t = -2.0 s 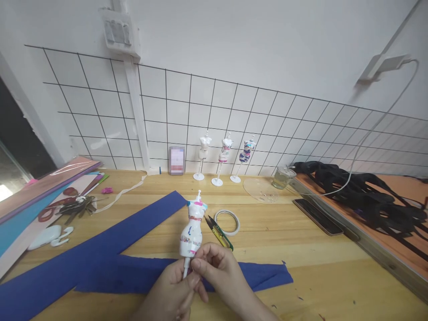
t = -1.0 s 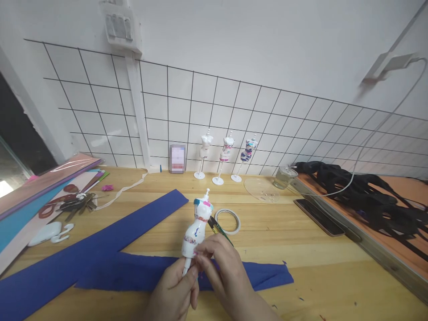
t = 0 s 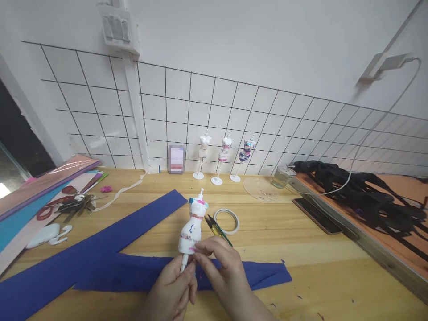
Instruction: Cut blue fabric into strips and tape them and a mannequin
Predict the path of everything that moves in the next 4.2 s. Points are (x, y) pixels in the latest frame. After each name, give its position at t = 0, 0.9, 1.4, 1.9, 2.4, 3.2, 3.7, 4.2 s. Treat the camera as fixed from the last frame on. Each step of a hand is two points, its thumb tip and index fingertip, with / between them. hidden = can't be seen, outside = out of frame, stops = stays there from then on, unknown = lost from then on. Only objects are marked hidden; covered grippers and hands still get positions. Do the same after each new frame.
small white dress-form mannequin: (191, 233) (187, 231) (184, 231) (183, 231) (190, 237) (190, 236) (193, 238) (201, 243)
left hand: (199, 259)/(193, 273) (191, 253)/(187, 285) (195, 256)/(192, 281) (195, 255)/(192, 276) (201, 263)/(198, 292) (201, 263)/(198, 299) (203, 276)/(202, 279) (197, 281)/(197, 293)
right hand: (200, 253)/(195, 251) (196, 259)/(196, 258) (198, 253)/(195, 246) (201, 243)/(199, 255) (197, 256)/(190, 252) (198, 258)/(188, 248) (204, 242)/(200, 241) (208, 247)/(195, 257)

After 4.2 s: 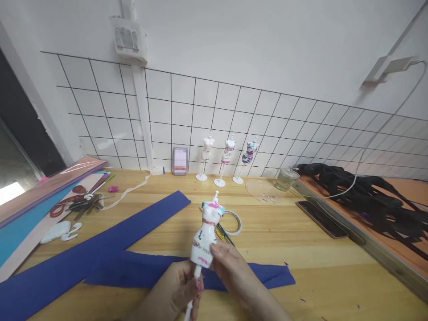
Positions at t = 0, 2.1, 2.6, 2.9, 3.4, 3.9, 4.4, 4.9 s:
small white dress-form mannequin: (205, 242) (213, 246) (210, 238) (212, 235) (210, 231) (202, 231) (159, 206) (170, 209)
roll of white tape: (230, 223) (230, 223) (230, 223) (230, 223) (230, 223) (230, 223) (229, 220) (239, 213)
right hand: (212, 245)/(199, 254) (220, 236)/(208, 253) (219, 234)/(206, 239) (220, 232)/(206, 239) (219, 230)/(205, 234) (217, 235)/(214, 217) (233, 235)/(228, 239) (231, 223)/(230, 227)

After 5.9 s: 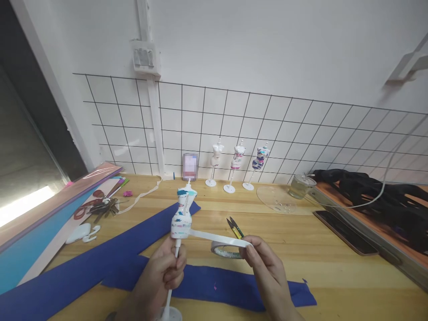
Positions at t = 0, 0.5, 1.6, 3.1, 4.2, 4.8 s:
small white dress-form mannequin: (182, 222) (184, 223) (183, 226) (189, 229) (199, 240) (196, 237)
roll of white tape: (229, 248) (225, 253) (220, 256) (222, 260) (229, 261) (235, 259)
left hand: (185, 259)/(184, 247) (176, 233)/(177, 261) (182, 235)/(184, 249) (182, 238)/(169, 276) (190, 256)/(175, 300) (187, 248)/(184, 289)
right hand: (247, 247)/(241, 249) (239, 254)/(233, 253) (230, 252)/(224, 252) (227, 252)/(220, 250) (220, 254)/(213, 249) (223, 253)/(216, 251)

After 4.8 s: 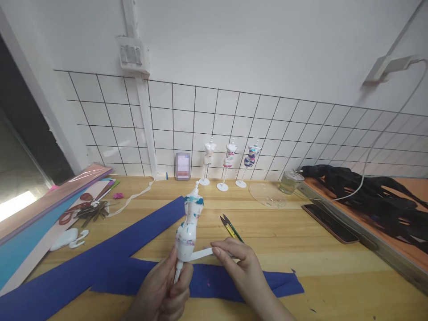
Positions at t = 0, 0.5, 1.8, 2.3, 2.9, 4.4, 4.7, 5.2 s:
small white dress-form mannequin: (187, 235) (186, 235) (191, 229) (194, 232) (197, 235) (204, 239) (205, 238) (202, 235)
roll of white tape: (227, 255) (221, 255) (219, 248) (220, 254) (223, 258) (227, 261) (228, 260) (221, 272)
left hand: (178, 247)/(175, 288) (179, 241)/(177, 270) (192, 248)/(189, 240) (195, 253)/(192, 250) (196, 257)/(192, 269) (196, 262)/(207, 276) (202, 256)/(203, 274) (200, 257)/(199, 252)
right hand: (215, 249)/(208, 248) (216, 257)/(209, 254) (216, 260)/(210, 256) (214, 255)/(207, 255) (212, 254)/(206, 257) (214, 257)/(205, 261) (216, 255)/(208, 256) (213, 267)/(206, 270)

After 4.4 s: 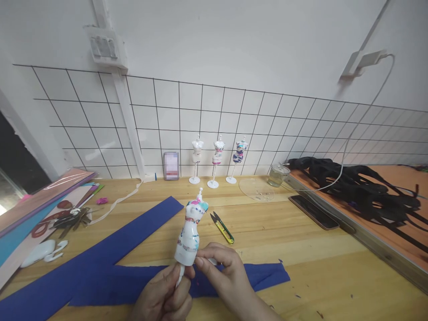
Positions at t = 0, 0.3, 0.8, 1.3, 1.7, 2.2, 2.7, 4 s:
small white dress-form mannequin: (189, 240) (191, 239) (187, 236) (191, 238) (188, 238) (184, 232) (177, 232) (166, 236)
roll of white tape: (212, 260) (213, 259) (205, 273) (208, 264) (202, 272) (209, 271) (202, 277) (193, 286)
left hand: (179, 266)/(191, 278) (186, 258)/(188, 276) (184, 259)/(184, 253) (184, 257)/(184, 271) (180, 260)/(186, 276) (179, 251)/(183, 267) (174, 252)/(178, 266) (182, 267)/(175, 266)
right hand: (198, 259)/(190, 263) (200, 256)/(192, 257) (197, 268)/(190, 272) (197, 258)/(188, 261) (194, 264)/(190, 263) (203, 263)/(199, 272) (195, 275)/(187, 278) (189, 275)/(181, 286)

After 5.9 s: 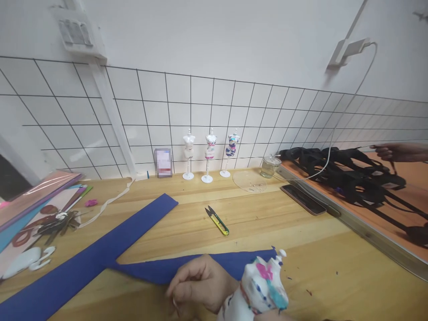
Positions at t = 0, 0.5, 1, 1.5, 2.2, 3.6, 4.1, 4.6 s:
small white dress-form mannequin: (251, 301) (186, 251) (182, 250) (177, 252) (181, 257) hidden hidden (190, 243)
roll of white tape: hidden (195, 319) outside outside (207, 319) hidden (216, 304) (216, 304)
left hand: (210, 293)/(217, 286) (194, 290)/(184, 298) (185, 291)/(176, 297) (195, 305)/(177, 297) (182, 286)/(184, 283) unknown
right hand: (175, 288)/(164, 289) (201, 293)/(206, 309) (180, 319)/outside (209, 283)/(196, 277) (209, 296)/(217, 311) (196, 267)/(201, 282) (188, 269)/(192, 273) (191, 273)/(194, 289)

